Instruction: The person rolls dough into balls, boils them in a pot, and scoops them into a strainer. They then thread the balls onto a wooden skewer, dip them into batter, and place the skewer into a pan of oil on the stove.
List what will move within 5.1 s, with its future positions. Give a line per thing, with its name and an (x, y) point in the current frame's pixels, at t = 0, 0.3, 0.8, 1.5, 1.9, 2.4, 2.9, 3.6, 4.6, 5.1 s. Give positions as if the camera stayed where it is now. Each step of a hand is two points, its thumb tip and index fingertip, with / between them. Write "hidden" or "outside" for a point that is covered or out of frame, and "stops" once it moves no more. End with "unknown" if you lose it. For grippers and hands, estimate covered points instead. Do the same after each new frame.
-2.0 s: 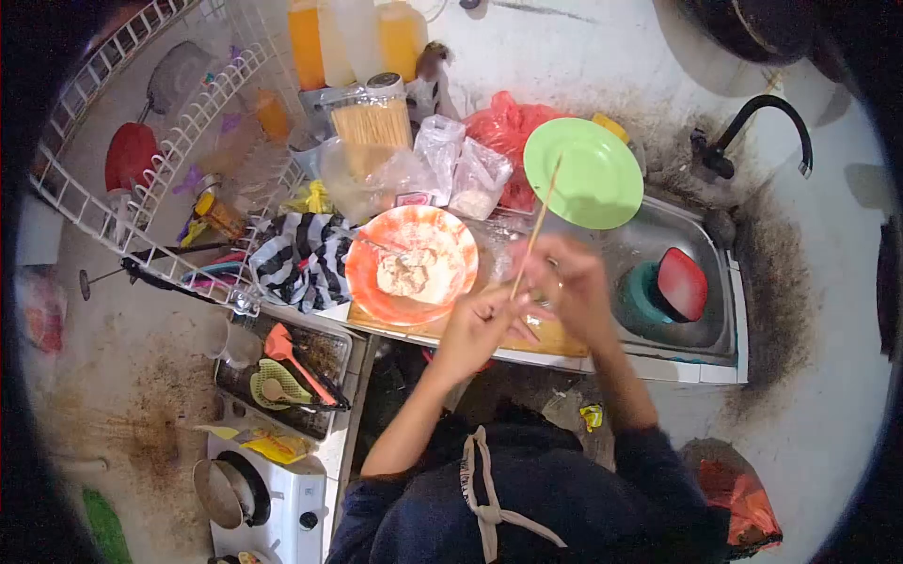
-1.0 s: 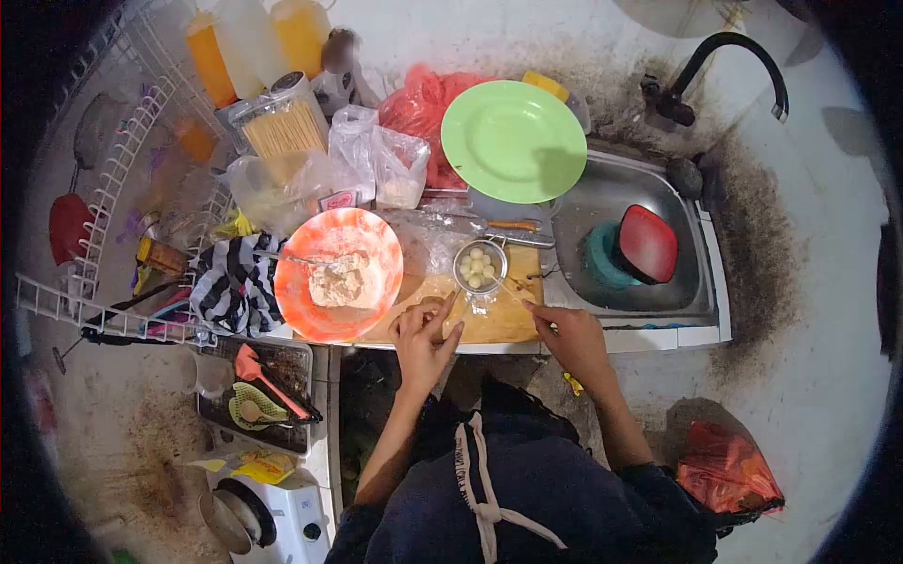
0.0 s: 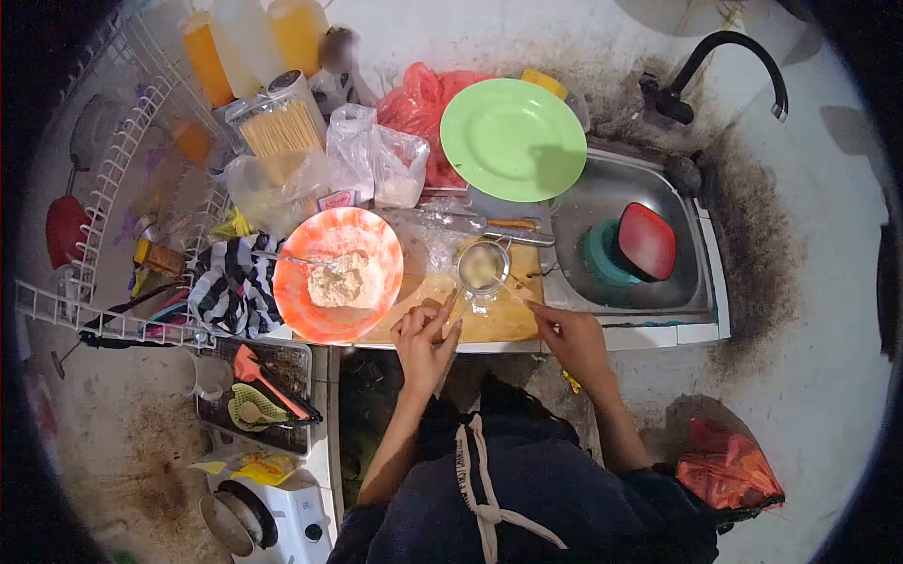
wooden skewer: (519, 296) (524, 315) (514, 311) (513, 315) (513, 310) (513, 303) (512, 305) (521, 292) (511, 282) (509, 298)
right hand: (539, 322)/(532, 305) (551, 348)/(545, 332) (531, 343)/(530, 330) (536, 345)/(532, 328) (531, 339)/(526, 323) (530, 327)/(524, 313) (529, 330)/(525, 318) (545, 319)/(539, 303) (529, 294)/(526, 288) (525, 323)/(524, 309)

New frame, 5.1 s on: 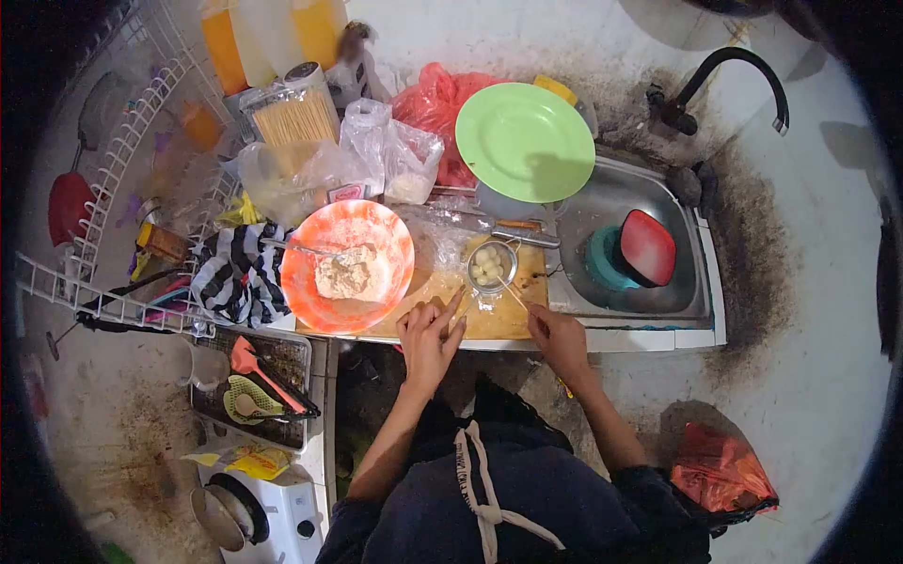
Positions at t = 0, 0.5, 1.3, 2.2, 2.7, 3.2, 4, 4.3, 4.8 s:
wooden skewer: (515, 296) (518, 307) (519, 317) (526, 324) (513, 327) (492, 341) (480, 341) (476, 339) (458, 334)
left hand: (462, 325)/(459, 294) (462, 324)/(459, 293) (461, 324)/(459, 293) (466, 324)/(460, 292) (511, 345)/(510, 335) (491, 340)/(490, 333) (479, 342)/(478, 333) (474, 340)/(472, 333) (454, 326)/(454, 314)
right hand: (530, 321)/(530, 308) (533, 334)/(532, 319) (539, 339)/(536, 328) (547, 350)/(544, 334) (522, 354)/(520, 347) (500, 308)/(499, 292) (485, 306)/(488, 292) (486, 312)/(489, 300) (474, 378)/(466, 378)

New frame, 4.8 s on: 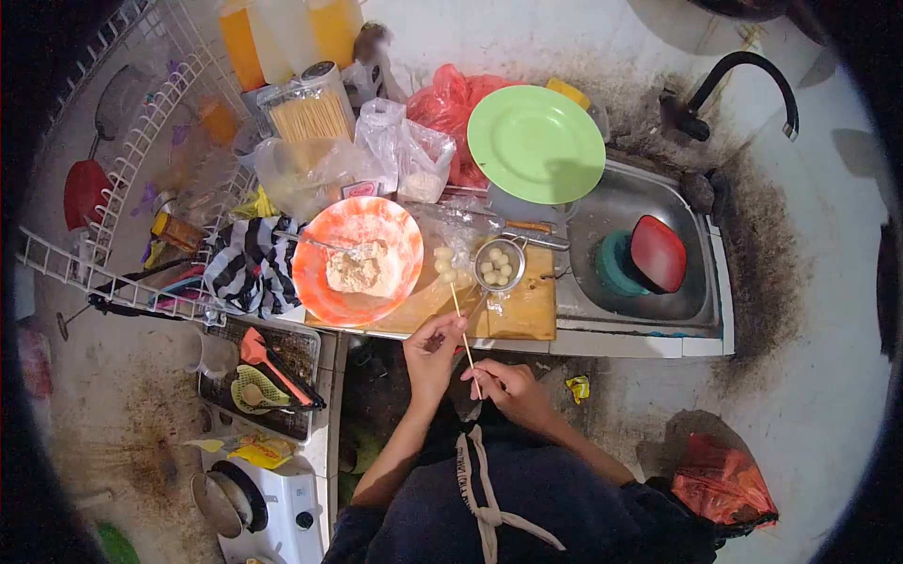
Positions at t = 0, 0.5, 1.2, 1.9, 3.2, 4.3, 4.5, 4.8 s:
wooden skewer: (463, 331) (432, 322) (459, 306) (455, 302) stops
long steel knife: (499, 228) (499, 228) (499, 233) (508, 274) (529, 280) (544, 282) stops
left hand: (460, 323)/(460, 312) (435, 339)/(436, 327) (452, 327)/(460, 319) (448, 318)/(455, 312) stops
right hand: (477, 375)/(470, 375) (504, 332)/(504, 324) (553, 262)/(557, 241) (583, 320)/(581, 289) (594, 331)/(593, 301) (603, 334)/(604, 304) stops

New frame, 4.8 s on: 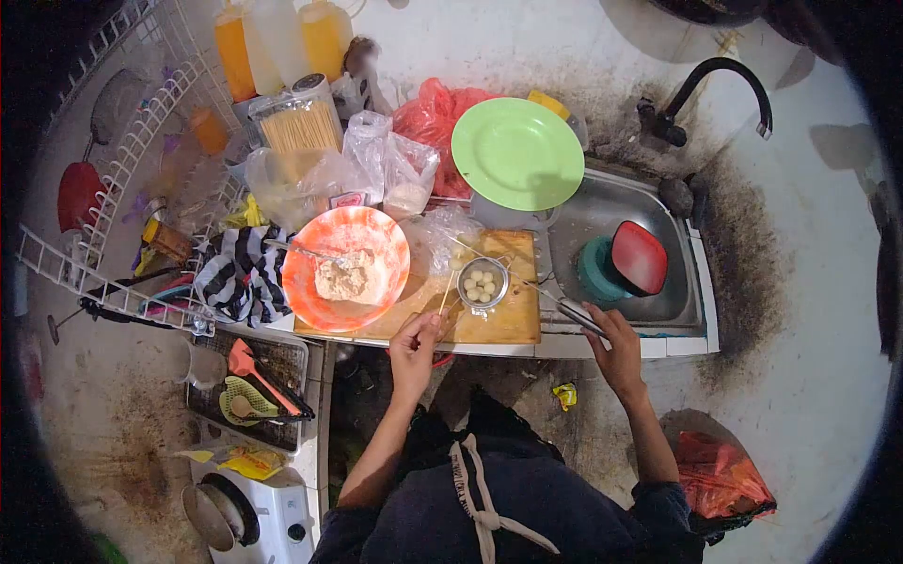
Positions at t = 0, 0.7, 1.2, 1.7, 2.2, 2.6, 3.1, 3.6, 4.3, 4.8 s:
wooden skewer: (443, 302) (434, 300) (433, 298) (428, 327) (438, 330) (449, 326) (428, 366) outside outside outside
long steel knife: (528, 285) (522, 285) (542, 276) (522, 271) (518, 246) (510, 248) (527, 261) stops
left hand: (437, 320)/(442, 313) (429, 317)/(432, 309) (427, 317)/(431, 308) (427, 340)/(432, 330) (435, 342)/(439, 332) (449, 344)/(449, 331) (444, 388)/(436, 373) outside/(348, 562) outside outside
right hand: (586, 333)/(588, 304) (585, 339)/(585, 308) (591, 330)/(596, 301) (577, 331)/(576, 304) (577, 287)/(567, 265) (561, 296)/(551, 267) (533, 316)/(533, 300) outside outside outside

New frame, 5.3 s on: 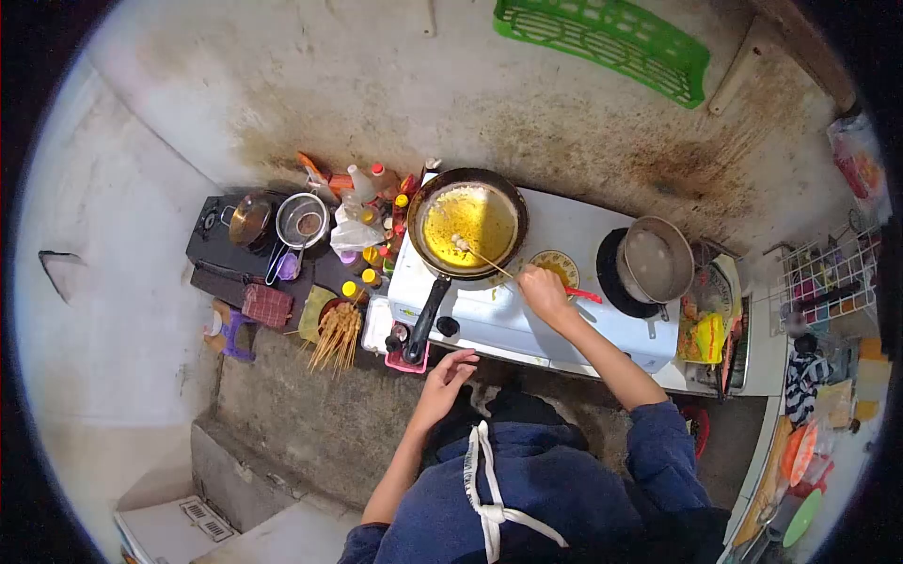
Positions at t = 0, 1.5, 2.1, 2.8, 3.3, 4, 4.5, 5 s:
wooden skewer: (491, 262) (556, 301) (566, 297) hidden hidden hidden hidden hidden
left hand: (470, 368)/(472, 352) (489, 362)/(497, 347) (540, 363)/(557, 346) outside/(664, 548) outside/(735, 556) (849, 449)/(847, 437) (854, 418)/(855, 408) (834, 420)/(842, 407)
right hand: (527, 283)/(527, 284) (550, 336)/(549, 330) (568, 384)/(591, 357) (690, 558)/(695, 543) outside/(741, 563) (836, 464)/(845, 448) (865, 398)/(869, 392) (852, 405)/(851, 402)

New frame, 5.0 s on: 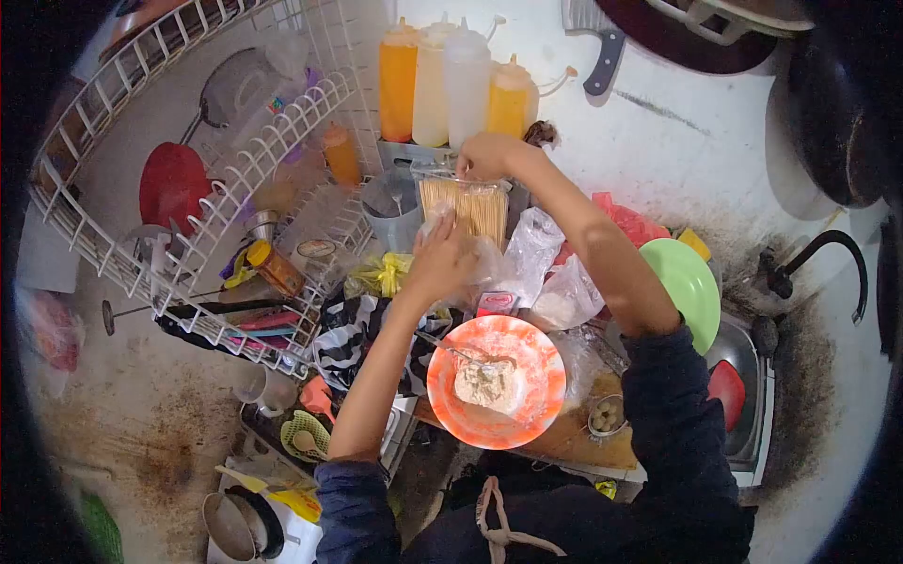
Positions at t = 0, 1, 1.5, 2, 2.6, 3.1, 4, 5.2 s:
wooden skewer: hidden hidden (468, 158) (494, 134) (667, 400) (660, 441) (643, 451) (637, 453)
left hand: (473, 257)/(460, 219) (480, 268)/(469, 232) (479, 278)/(468, 238) (478, 272)/(472, 235) (605, 449)/(601, 455) (574, 468)/(572, 441) (577, 453)/(581, 434) (577, 453)/(582, 431)
right hand: (469, 177)/(465, 179) (469, 152)/(472, 151) (475, 126)/(477, 129) (527, 75)/(528, 75) (707, 396)/(722, 357) (651, 485)/(649, 473) (657, 472)/(656, 459) (651, 472)/(649, 461)

